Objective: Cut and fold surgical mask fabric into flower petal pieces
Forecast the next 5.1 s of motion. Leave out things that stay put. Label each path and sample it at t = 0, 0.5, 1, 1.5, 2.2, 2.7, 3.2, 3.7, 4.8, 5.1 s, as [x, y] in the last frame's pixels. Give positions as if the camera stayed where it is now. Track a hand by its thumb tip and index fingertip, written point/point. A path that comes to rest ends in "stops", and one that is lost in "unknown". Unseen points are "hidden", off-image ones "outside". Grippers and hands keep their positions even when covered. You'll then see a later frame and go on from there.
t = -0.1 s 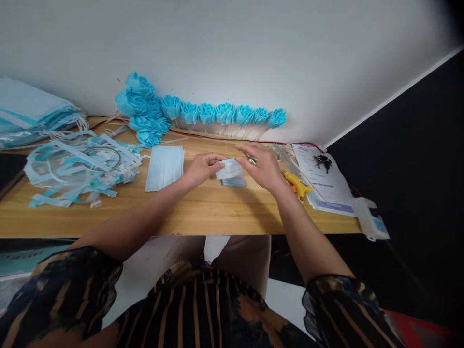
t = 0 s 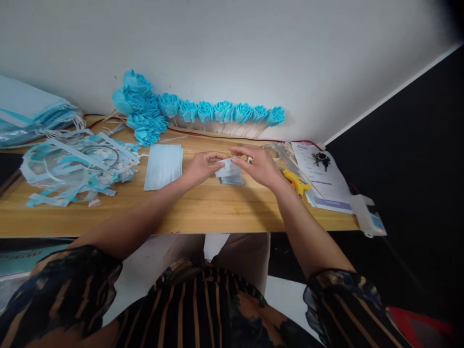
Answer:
stack of light blue mask fabric pieces: [232, 179] [232, 179] [232, 179] [233, 178] [232, 178] [234, 180] [226, 162] [223, 164] [225, 159] [225, 164]
single blue mask fabric piece: [228, 168] [260, 157] [232, 173] hidden hidden hidden hidden hidden hidden hidden
left hand: [227, 164]/[227, 160] [226, 180]/[233, 178] [218, 192]/[223, 193] [222, 171]/[227, 173] [231, 204]/[232, 196] [234, 191]/[229, 194] [228, 169]/[222, 149] [219, 167]/[217, 161] [227, 162]/[224, 162] [227, 161]/[221, 161]
right hand: [233, 160]/[228, 155] [261, 154]/[263, 158] [234, 171]/[236, 174] [234, 171]/[234, 176] [235, 171]/[229, 163] [233, 178]/[232, 177] [229, 163]/[233, 160] [226, 168]/[223, 156] [231, 160]/[226, 156] [229, 163]/[225, 160]

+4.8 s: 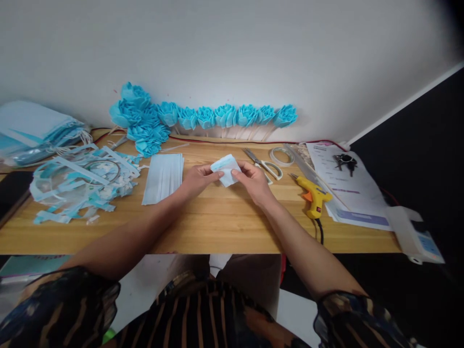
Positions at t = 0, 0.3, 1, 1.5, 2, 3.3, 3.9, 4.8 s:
left hand: [227, 173]/[225, 172] [227, 173]/[222, 171] [221, 168]/[216, 171] [219, 173]/[217, 153] [222, 166]/[219, 169] [224, 170]/[222, 170] [207, 155]/[213, 155] [218, 162]/[216, 166]
right hand: [231, 170]/[228, 165] [229, 174]/[226, 169] [229, 175]/[229, 176] [235, 177]/[227, 173] [227, 178]/[226, 175] [225, 177]/[227, 168] [235, 171]/[233, 172] [223, 165]/[223, 165]

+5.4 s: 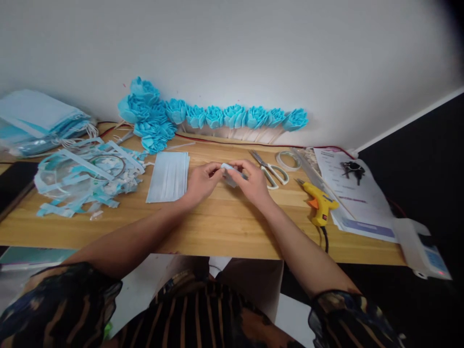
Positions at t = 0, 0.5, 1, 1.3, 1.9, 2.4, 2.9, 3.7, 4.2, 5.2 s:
stack of light blue mask fabric pieces: [229, 174] [231, 178] [225, 168] [226, 168] [227, 168] [226, 164] [223, 161] [223, 165] [222, 165] [225, 168]
left hand: [227, 170]/[227, 173] [235, 178]/[232, 177] [225, 166]/[224, 164] [226, 167]/[225, 164] [227, 172]/[226, 162] [227, 170]/[223, 159] [223, 167]/[219, 156] [225, 167]/[222, 155] [222, 168]/[219, 156] [225, 170]/[223, 158]
right hand: [228, 171]/[228, 166] [232, 168]/[229, 171] [241, 164]/[239, 163] [240, 164]/[239, 163] [242, 164]/[241, 165] [244, 163]/[242, 167] [237, 168]/[235, 171] [234, 171]/[232, 172] [235, 171]/[236, 178] [234, 171]/[231, 172]

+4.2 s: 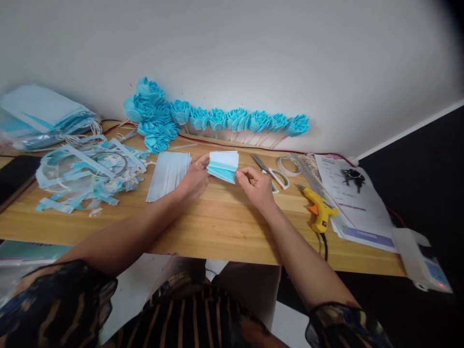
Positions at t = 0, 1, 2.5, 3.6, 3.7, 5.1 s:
right hand: [237, 172]/[237, 179] [236, 173]/[232, 173] [236, 172]/[237, 162] [240, 168]/[244, 158] [240, 168]/[244, 158] [235, 178]/[233, 183]

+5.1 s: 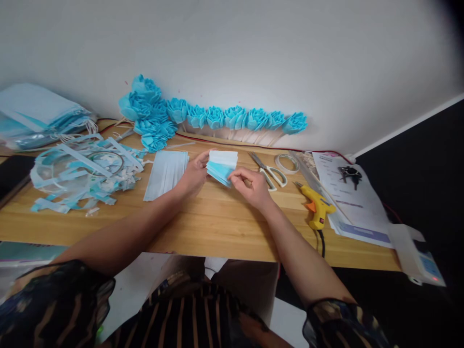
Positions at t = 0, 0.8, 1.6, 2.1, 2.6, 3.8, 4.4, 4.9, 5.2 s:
stack of light blue mask fabric pieces: [222, 167] [228, 175] [225, 171] [228, 175] [221, 177] [230, 170] [226, 165] stops
left hand: [223, 169]/[220, 151] [228, 175]/[226, 154] [224, 172]/[221, 150] [229, 174]/[226, 151] [225, 172]/[221, 150] [225, 173]/[224, 156] [224, 166]/[223, 160] stops
right hand: [233, 177]/[231, 181] [238, 166]/[240, 171] [237, 168]/[237, 159] [240, 164]/[239, 163] [234, 173]/[230, 172] [233, 171]/[244, 142] [241, 163]/[245, 147] [240, 163]/[243, 166] [237, 165]/[242, 156]

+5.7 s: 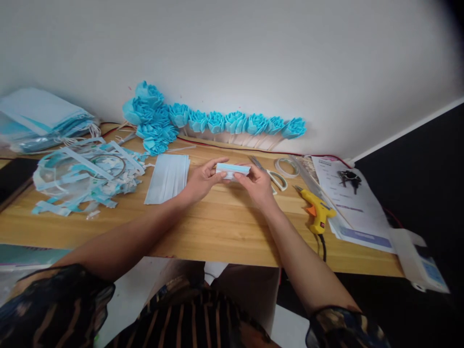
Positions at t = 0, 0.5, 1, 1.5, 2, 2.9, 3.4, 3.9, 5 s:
stack of light blue mask fabric pieces: [232, 171] [236, 177] [234, 181] [228, 179] [227, 175] [229, 188] [229, 189] [231, 187] [232, 181]
left hand: [230, 174]/[230, 160] [227, 177]/[228, 166] [227, 172]/[227, 162] [228, 174]/[223, 176] [227, 169]/[221, 171] [227, 185]/[224, 188] [227, 186]/[227, 188] [229, 175]/[225, 185] [229, 178]/[225, 179]
right hand: [234, 173]/[235, 169] [236, 174]/[237, 176] [234, 179]/[231, 177] [230, 178]/[231, 162] [228, 177]/[230, 175] [230, 181]/[228, 176] [232, 180]/[233, 179] [234, 178]/[235, 177] [227, 182]/[233, 158]

